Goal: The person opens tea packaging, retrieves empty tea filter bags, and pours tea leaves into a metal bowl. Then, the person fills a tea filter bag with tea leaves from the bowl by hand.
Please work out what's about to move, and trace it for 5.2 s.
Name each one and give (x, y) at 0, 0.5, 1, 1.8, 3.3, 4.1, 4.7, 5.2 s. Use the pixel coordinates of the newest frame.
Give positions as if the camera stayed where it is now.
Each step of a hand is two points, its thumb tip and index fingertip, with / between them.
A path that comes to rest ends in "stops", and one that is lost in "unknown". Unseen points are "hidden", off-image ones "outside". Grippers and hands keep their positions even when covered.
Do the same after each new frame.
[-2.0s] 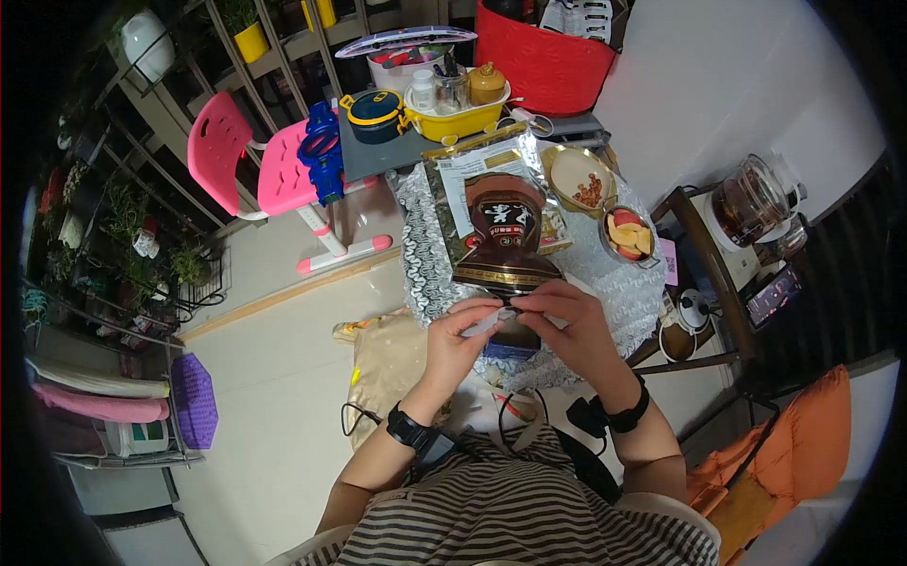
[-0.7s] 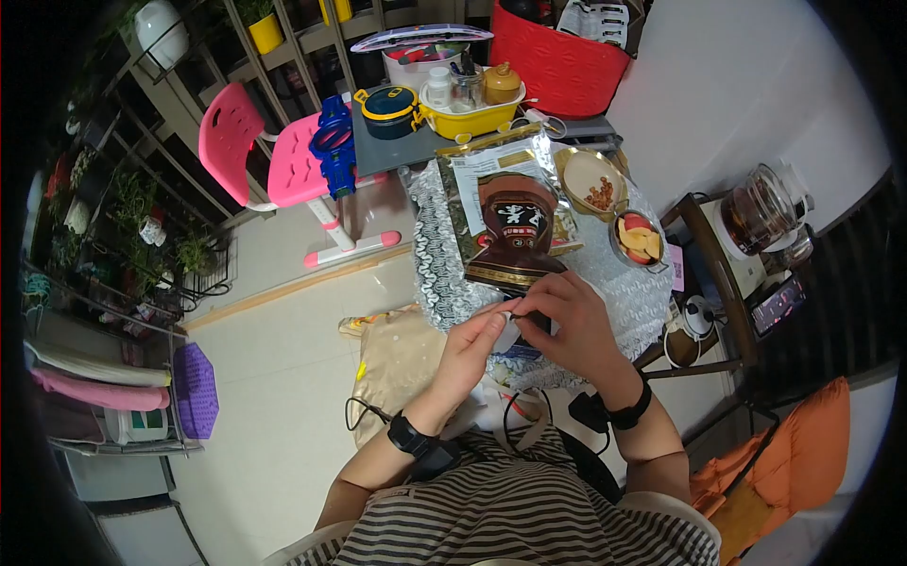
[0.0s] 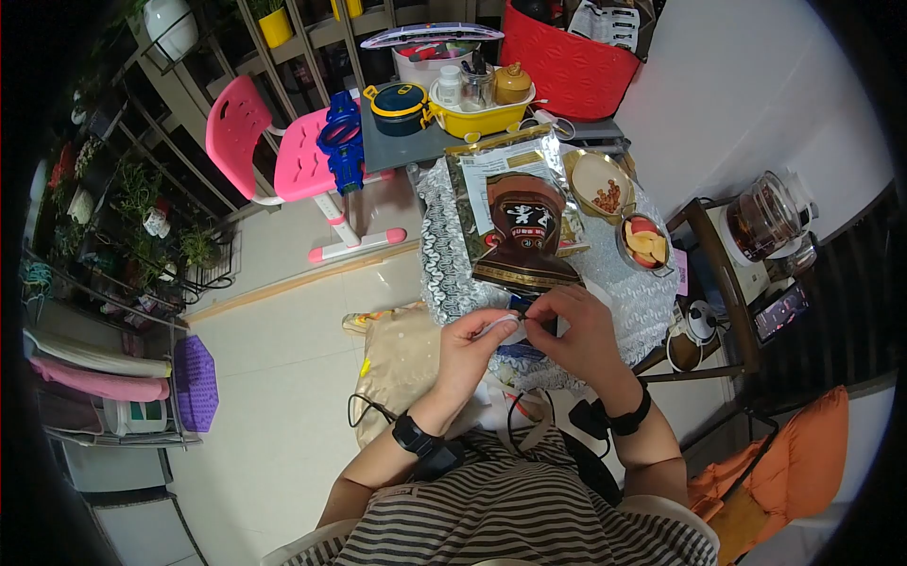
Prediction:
small white tea filter bag: (509, 327) (507, 331) (494, 324) (461, 353) (427, 354) (428, 362) (358, 316) (302, 295)
left hand: (511, 328)/(514, 315) (511, 325)/(516, 313) (503, 325)/(500, 309) (470, 338)/(468, 330) (444, 363)/(440, 353) (444, 371)/(435, 359) (388, 321)/(370, 309) (334, 325)/(345, 315)
right hand: (534, 324)/(540, 316) (527, 329)/(533, 319) (525, 327)/(527, 313) (483, 336)/(495, 323) (452, 339)/(468, 334) (451, 348)/(465, 344) (364, 241)/(378, 214) (376, 125)/(392, 89)

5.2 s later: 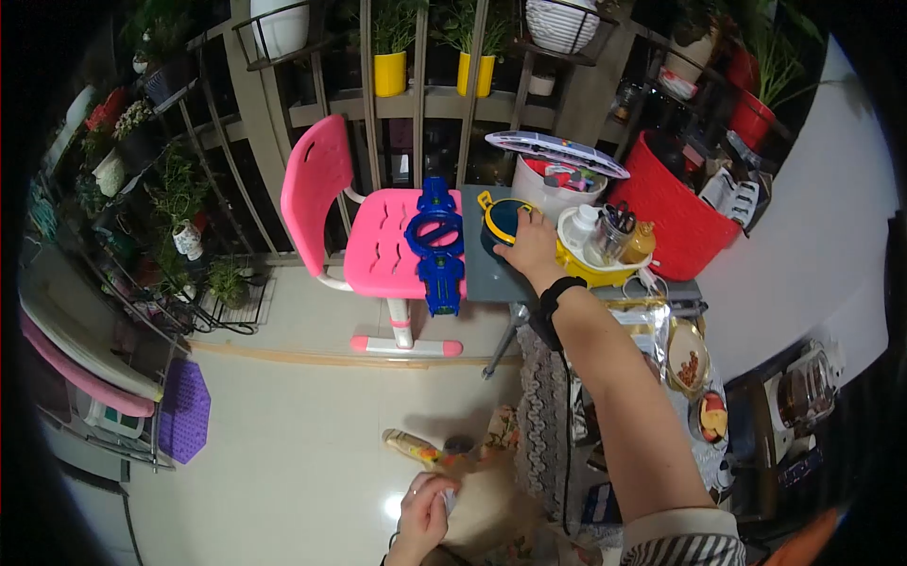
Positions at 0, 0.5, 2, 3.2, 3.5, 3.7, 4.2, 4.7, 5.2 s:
small white tea filter bag: (448, 498) (443, 503) hidden hidden hidden (331, 550) stops
steel bowl with dark blue shell: (506, 235) (501, 249) (481, 500) (568, 525) (568, 529) (550, 530) (556, 540) (523, 555) (505, 541)
dark blue lid with yellow handle: (509, 218) (505, 232) (502, 501) (617, 536) (619, 544) outside (710, 452) (715, 433) (690, 430)
left hand: (436, 493)/(453, 486) (419, 481)/(435, 478) (498, 549)/(441, 457) (562, 562)/(511, 515) (561, 563)/(510, 511) outside/(494, 510) outside/(497, 529) outside/(467, 535) outside/(448, 519)
right hand: (496, 250)/(522, 211) (495, 262)/(510, 224) (504, 543)/(485, 459) outside/(556, 562) outside/(570, 560) outside (777, 450)/(765, 423) (752, 438)/(742, 428) (730, 439)/(715, 423)

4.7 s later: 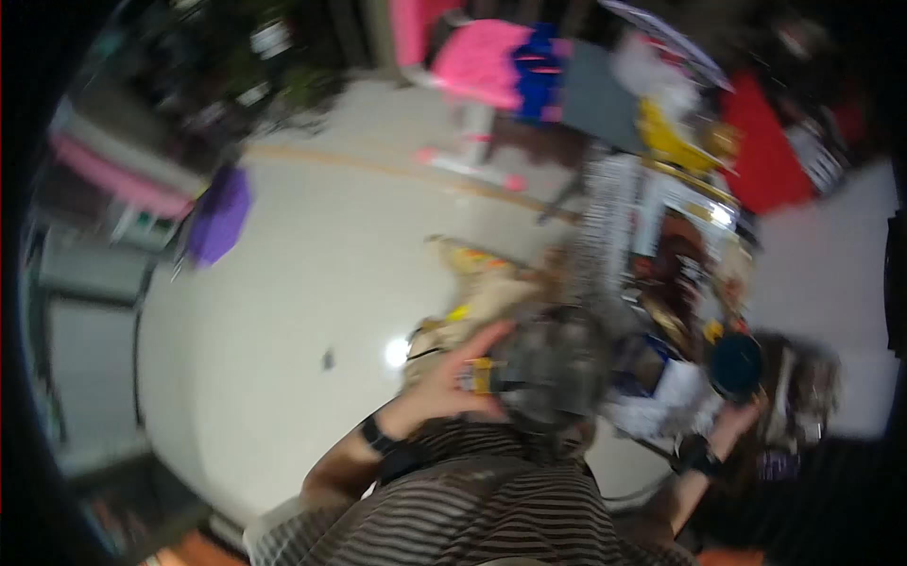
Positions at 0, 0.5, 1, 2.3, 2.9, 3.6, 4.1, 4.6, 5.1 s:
small white tea filter bag: (327, 359) (327, 359) (327, 359) (327, 359) (327, 359) (327, 359) (332, 356) (338, 284) (503, 278)
steel bowl with dark blue shell: (550, 368) (518, 345) hidden (525, 332) (513, 326) (444, 334) (429, 339) (437, 317) (607, 400)
dark blue lid with yellow handle: (735, 364) (718, 342) (763, 281) (739, 278) stops
left hand: (499, 416)/(502, 321) (490, 396)/(487, 301) unknown
right hand: (762, 392)/(757, 378) (745, 378)/(738, 354) (786, 327)/(779, 314) (731, 309)/(739, 305) (562, 356)/(589, 298) (464, 331)/(473, 288) (444, 335)/(467, 287) (453, 318)/(474, 272) (645, 428)/(676, 367)

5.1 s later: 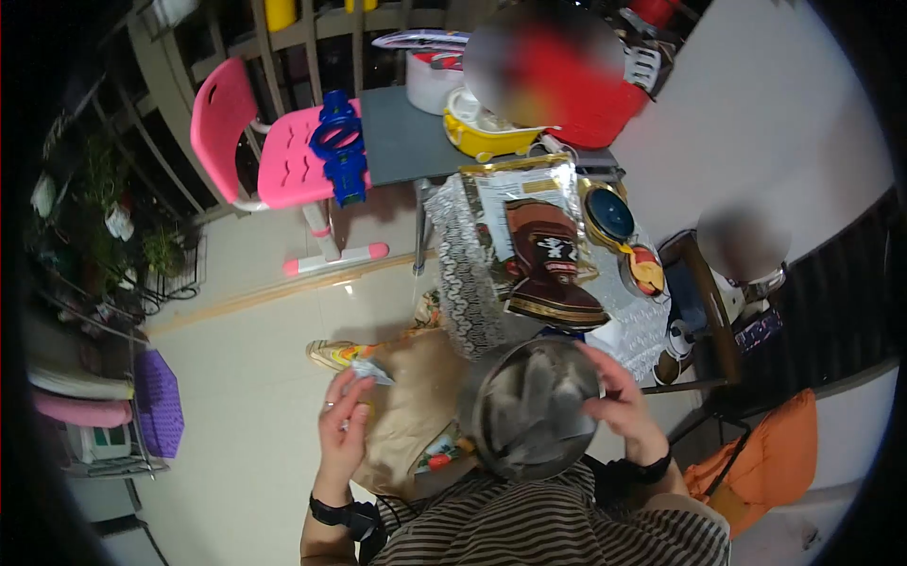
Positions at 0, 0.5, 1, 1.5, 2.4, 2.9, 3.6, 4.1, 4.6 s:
small white tea filter bag: (371, 372) (521, 338) (495, 341) (419, 423) (465, 390) (493, 288) hidden hidden (365, 329)
steel bowl with dark blue shell: (534, 408) (636, 299) (585, 259) (505, 353) (461, 432) stops
brown tea pouch: (550, 265) (550, 265) (550, 265) (550, 265) (546, 260) (612, 266) (654, 290) (639, 258) (591, 256)
gold and silver foil pouch: (519, 198) (519, 198) (519, 198) (519, 198) (519, 198) (525, 230) (524, 230) (464, 201) (425, 275)
left hand: (362, 405)/(364, 379) (515, 365)/(523, 344) (500, 328)/(493, 323) (425, 412)/(391, 359) (473, 382)/(465, 345) (515, 301)/(515, 273) (527, 299)/(526, 280) (447, 222)/(440, 219) (393, 318)/(389, 317)
right hand: (579, 412)/(573, 348) (665, 322)/(671, 300) (631, 280)/(638, 242) (563, 362)/(564, 301) (570, 309)/(576, 279) (665, 249)/(664, 241) (696, 275)/(696, 269) (681, 237)/(682, 228) (643, 266)/(641, 252)

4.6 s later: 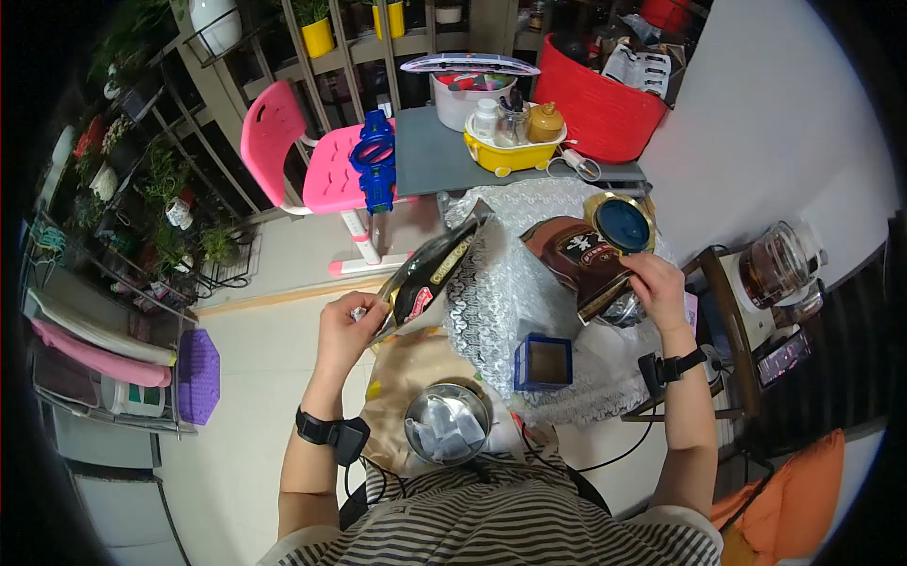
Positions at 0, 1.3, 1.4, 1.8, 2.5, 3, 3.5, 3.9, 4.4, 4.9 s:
small white tea filter bag: (359, 313) (334, 333) (334, 338) (378, 368) (355, 366) (365, 364) (367, 373) (368, 374) (386, 380) (383, 380)
brown tea pouch: (584, 265) (552, 252) stops
gold and silver foil pouch: (429, 276) (384, 309) (371, 307) (401, 334) (404, 335) (394, 325) (407, 340) (407, 344) (411, 338) (421, 342)
white filled tea bags: (441, 412) (441, 412) (441, 412) (434, 416) (417, 367) hidden hidden hidden hidden hidden
white filled tea bag: (469, 427) (469, 427) (469, 427) (469, 427) (469, 427) (455, 417) (422, 364) hidden hidden hidden
white filled tea bags: (448, 444) (448, 444) (448, 444) (448, 444) (448, 444) (448, 444) (448, 444) (435, 439) (432, 378) hidden
left hand: (380, 305)/(380, 304) (349, 329)/(352, 312) (349, 333)/(353, 316) (388, 364)/(390, 350) (370, 364)/(375, 347) (376, 361)/(378, 345) (379, 369)/(382, 353) (379, 371)/(382, 355) (396, 376)/(397, 360) (394, 378)/(399, 357)
right hand: (633, 276)/(628, 260) (465, 385)/(447, 371) (457, 404)/(448, 391) (436, 424)/(431, 397) (439, 391)/(432, 371) (461, 426)/(454, 400) (428, 393)/(433, 354) (449, 450)/(421, 438) (435, 389)/(438, 369) (508, 336)/(513, 329)

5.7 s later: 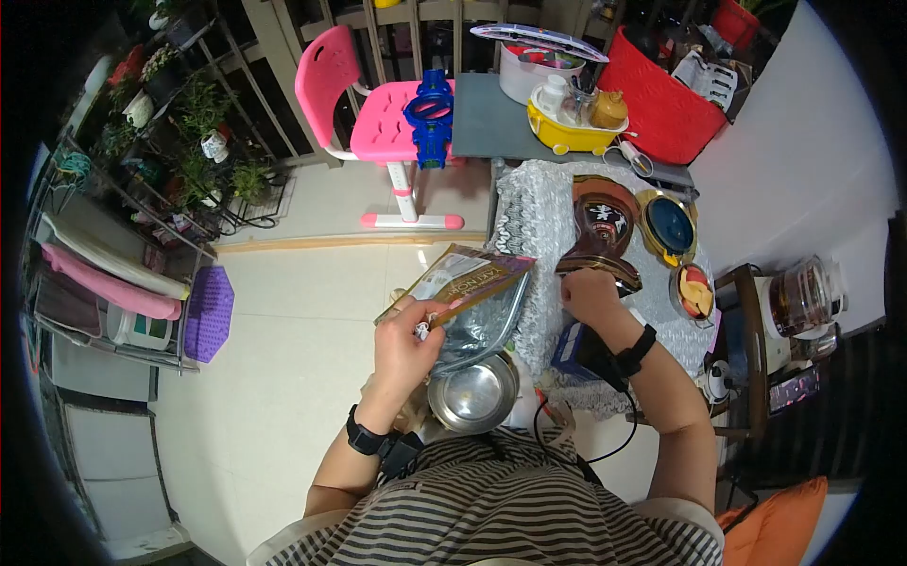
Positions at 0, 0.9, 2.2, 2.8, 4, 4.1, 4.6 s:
small white tea filter bag: (422, 330) (420, 326) (475, 97) hidden (503, 252) (504, 262) (456, 321)
brown tea pouch: (601, 231) (601, 231) (601, 231) (601, 231) (599, 231) (602, 224) (517, 294)
gold and silver foil pouch: (468, 297) (473, 298) (564, 164) (531, 76) (490, 114) stops
left hand: (435, 327)/(442, 306) (433, 325)/(439, 306) (496, 97)/(509, 88) (491, 59)/(493, 52) (525, 260)/(527, 251) (533, 266)/(532, 263) (450, 257)/(485, 288)
right hand: (569, 296)/(569, 294) (555, 300)/(558, 294) (622, 321)/(633, 300) (684, 323)/(693, 317) (625, 269)/(624, 249) (635, 240)/(634, 225) (568, 275)/(554, 247)

